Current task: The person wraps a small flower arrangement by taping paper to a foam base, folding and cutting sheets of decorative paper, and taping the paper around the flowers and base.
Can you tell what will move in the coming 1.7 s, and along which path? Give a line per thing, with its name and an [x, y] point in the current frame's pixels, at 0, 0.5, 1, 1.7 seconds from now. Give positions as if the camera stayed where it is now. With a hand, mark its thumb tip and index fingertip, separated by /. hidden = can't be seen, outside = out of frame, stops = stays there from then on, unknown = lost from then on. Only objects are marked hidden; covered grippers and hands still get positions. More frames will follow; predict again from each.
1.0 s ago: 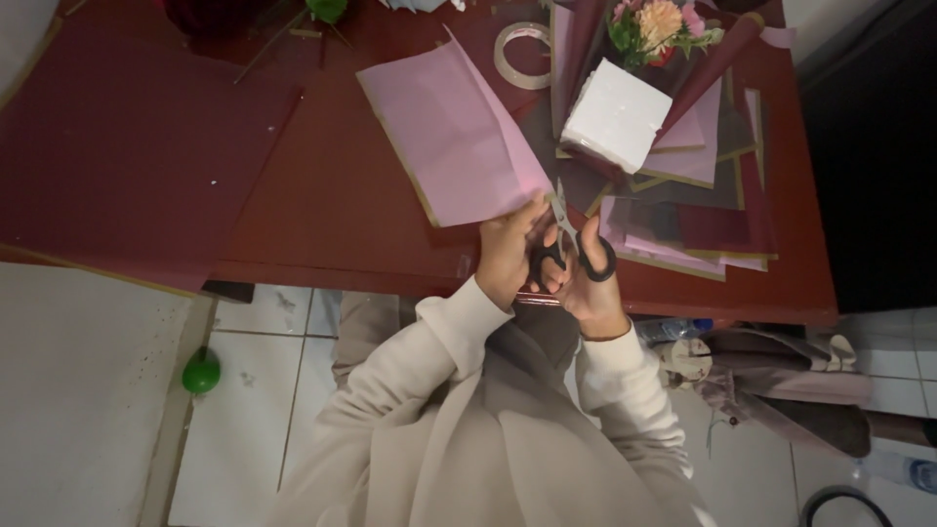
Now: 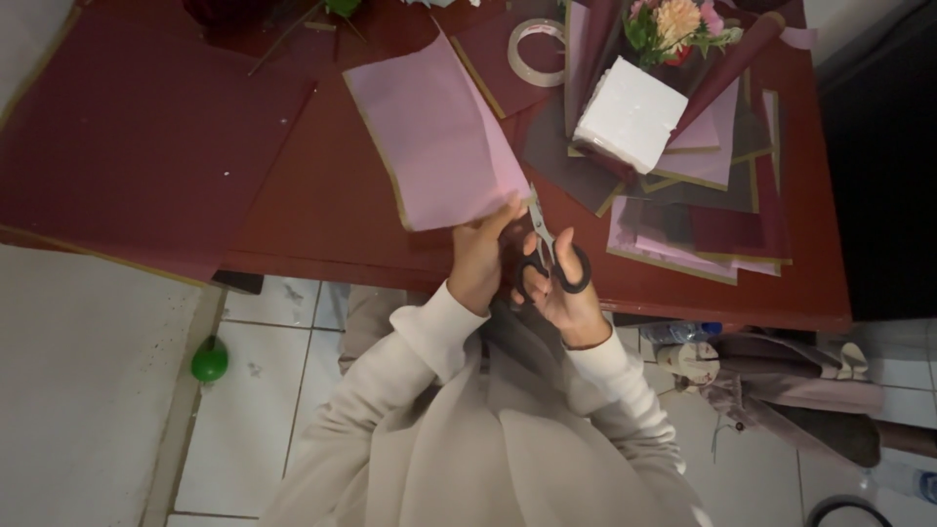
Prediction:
pink wrapping paper sheet with gold edge: [436, 139] [412, 148] [432, 138] [425, 132]
black-handled scissors: [548, 246] [539, 245] [522, 260] [536, 281]
left hand: [524, 196]/[517, 204] [514, 197]/[505, 205] [487, 189]/[507, 221] [486, 188]/[471, 166]
right hand: [573, 228]/[524, 247] [571, 228]/[520, 248] [548, 243]/[502, 260] [547, 276]/[518, 279]

